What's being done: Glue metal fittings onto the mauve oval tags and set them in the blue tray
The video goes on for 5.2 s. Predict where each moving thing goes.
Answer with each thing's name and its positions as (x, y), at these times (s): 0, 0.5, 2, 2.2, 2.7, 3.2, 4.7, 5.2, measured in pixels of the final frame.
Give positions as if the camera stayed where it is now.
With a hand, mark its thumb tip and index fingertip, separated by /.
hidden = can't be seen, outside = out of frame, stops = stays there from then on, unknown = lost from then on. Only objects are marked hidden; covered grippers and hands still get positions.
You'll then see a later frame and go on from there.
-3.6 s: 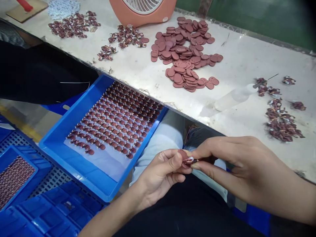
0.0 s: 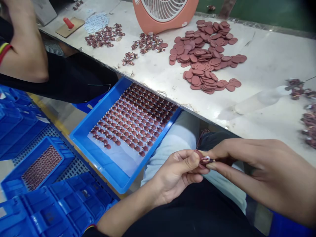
mauve oval tag with metal fitting: (203, 159) (201, 156) hidden (86, 142) (97, 148) (98, 147) (103, 143) (103, 143)
left hand: (200, 155)/(203, 159) (196, 151)/(203, 153) (126, 137)/(127, 137) (108, 149)/(109, 148) (111, 151)/(107, 151) (109, 150)/(110, 152) (105, 137)/(106, 137) (116, 133)/(116, 134)
right hand: (212, 164)/(207, 166) (215, 163)/(205, 146) (163, 152)/(159, 148) (173, 152)/(170, 149) (175, 153)/(172, 151) (176, 153)/(173, 151) (182, 151)/(180, 148) unknown

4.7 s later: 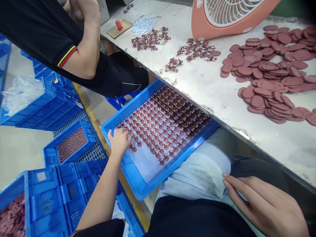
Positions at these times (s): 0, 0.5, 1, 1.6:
left hand: (131, 134)/(131, 134) (141, 134)/(140, 134) (155, 123)/(153, 121) (274, 99)/(266, 102)

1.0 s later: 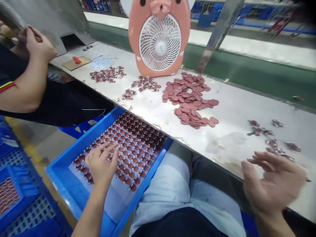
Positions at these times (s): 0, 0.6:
translucent glue bottle with needle tip: (230, 142) (237, 140)
left hand: (120, 148)/(119, 145) (190, 117)/(189, 119)
right hand: (238, 159)/(259, 146) (236, 144)/(238, 141)

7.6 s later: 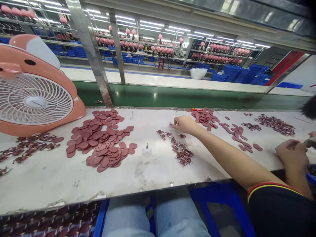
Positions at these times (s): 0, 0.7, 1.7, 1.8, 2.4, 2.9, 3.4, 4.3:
small metal fitting: hidden (186, 140) outside outside outside outside outside outside
right hand: (174, 126)/(175, 123) (184, 141)/(182, 137) outside outside outside outside outside outside

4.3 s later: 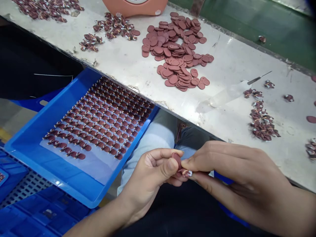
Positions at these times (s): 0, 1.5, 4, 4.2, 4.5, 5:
mauve oval tag: (176, 161) (164, 149) (167, 163) (167, 159) (168, 149) (169, 151)
small metal fitting: (186, 172) (167, 143) (175, 181) (177, 183) (174, 156) (175, 153)
left hand: (180, 157)/(183, 155) (157, 139)/(170, 146) (175, 177)/(176, 154) (176, 172)/(175, 153) (167, 143)/(176, 146) (165, 144)/(177, 148)
right hand: (194, 173)/(185, 176) (171, 153)/(162, 141) unknown

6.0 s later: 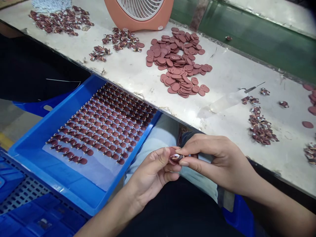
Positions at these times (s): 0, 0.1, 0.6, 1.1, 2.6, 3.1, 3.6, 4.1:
mauve oval tag: (173, 156) (172, 155) (170, 129) (144, 127) (93, 160) hidden hidden hidden
small metal fitting: (177, 157) (177, 155) (168, 137) (139, 135) (88, 163) hidden hidden hidden
left hand: (171, 148)/(177, 152) (169, 147)/(176, 154) (160, 140)/(158, 141) (142, 134)/(144, 138) (93, 158)/(93, 156) (111, 131)/(109, 123) (208, 89)/(208, 77) (211, 79)/(211, 74)
right hand: (180, 162)/(176, 159) (180, 160)/(177, 157) (173, 142)/(171, 136) (148, 138)/(143, 135) (170, 149)/(167, 147) (230, 122)/(247, 109) (213, 105)/(229, 89) (216, 104)/(224, 92)

